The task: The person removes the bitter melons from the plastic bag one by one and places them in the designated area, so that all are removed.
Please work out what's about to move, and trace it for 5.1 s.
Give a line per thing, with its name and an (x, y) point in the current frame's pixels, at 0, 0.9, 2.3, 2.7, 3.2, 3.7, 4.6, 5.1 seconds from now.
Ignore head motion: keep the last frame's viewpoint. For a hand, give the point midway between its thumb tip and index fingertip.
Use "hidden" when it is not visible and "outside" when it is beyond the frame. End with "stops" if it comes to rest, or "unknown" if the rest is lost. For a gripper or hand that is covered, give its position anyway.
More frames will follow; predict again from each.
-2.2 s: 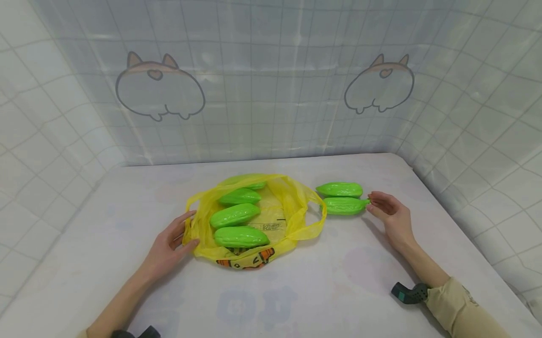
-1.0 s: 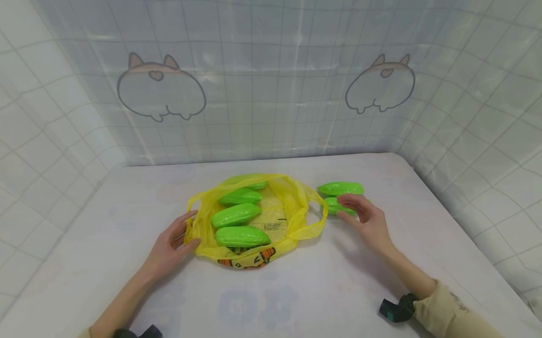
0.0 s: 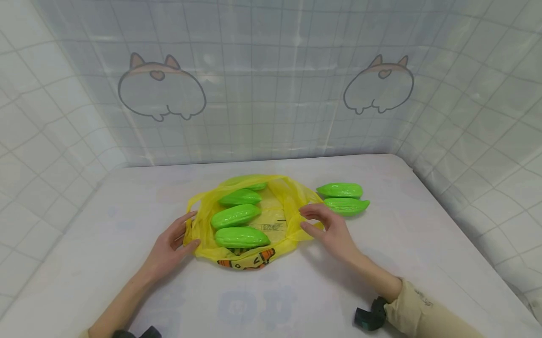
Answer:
green bitter melon: (241, 238) (241, 238) (240, 236) (240, 236) (241, 237) (242, 236) (244, 235) (251, 231)
right hand: (294, 219) (261, 228) (249, 240) (249, 240) (250, 240) (251, 239) (254, 236) (262, 232)

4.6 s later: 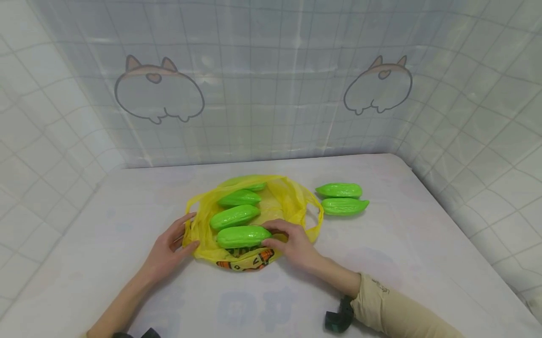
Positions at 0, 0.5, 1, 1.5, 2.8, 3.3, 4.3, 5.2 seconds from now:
green bitter melon: (243, 237) (251, 232) (259, 230) (276, 227) (312, 224) (327, 224) (346, 221) (349, 223)
right hand: (253, 238) (261, 233) (270, 231) (288, 229) (326, 226) (341, 226) (359, 223) (361, 224)

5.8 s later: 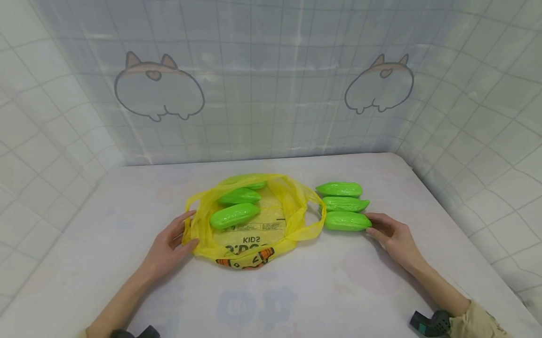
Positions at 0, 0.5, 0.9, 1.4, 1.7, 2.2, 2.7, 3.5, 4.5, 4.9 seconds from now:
right hand: (360, 224) (359, 225) (358, 225) (359, 224) (364, 219) (336, 219) (306, 220) (274, 224) (250, 216) (247, 213)

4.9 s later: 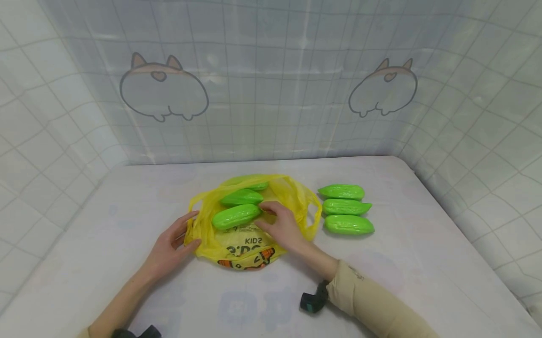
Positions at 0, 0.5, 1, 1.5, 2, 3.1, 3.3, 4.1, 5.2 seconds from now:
green bitter melon: (236, 217) (236, 218) (235, 218) (236, 221) (236, 222) (242, 220) (247, 219) (273, 209) (319, 193)
right hand: (249, 214) (248, 216) (246, 218) (245, 220) (245, 221) (253, 219) (259, 217) (285, 208) (333, 194)

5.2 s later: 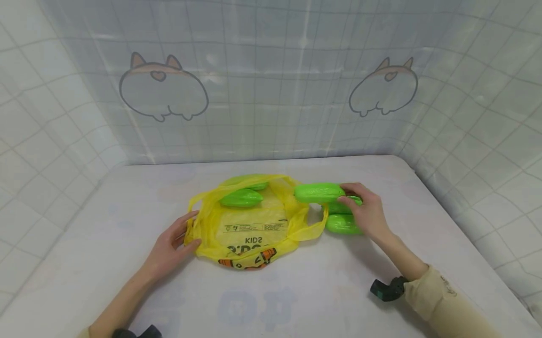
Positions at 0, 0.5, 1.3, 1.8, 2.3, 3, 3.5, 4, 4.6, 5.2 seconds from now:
green bitter melon: (319, 192) (347, 188) (370, 188) (385, 187) (390, 193) stops
right hand: (333, 194) (363, 189) (385, 190) (400, 191) (406, 196) (403, 197) (405, 196) stops

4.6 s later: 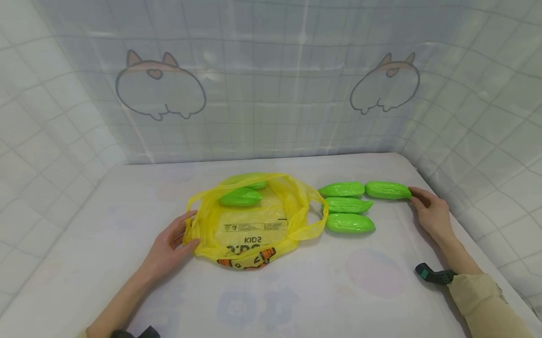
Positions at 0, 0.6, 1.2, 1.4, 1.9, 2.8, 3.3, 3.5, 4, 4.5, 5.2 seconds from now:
right hand: (409, 193) (410, 193) (411, 187) (406, 186) (384, 186) (321, 196) (291, 203) (284, 205) (266, 203) (254, 201) (246, 196)

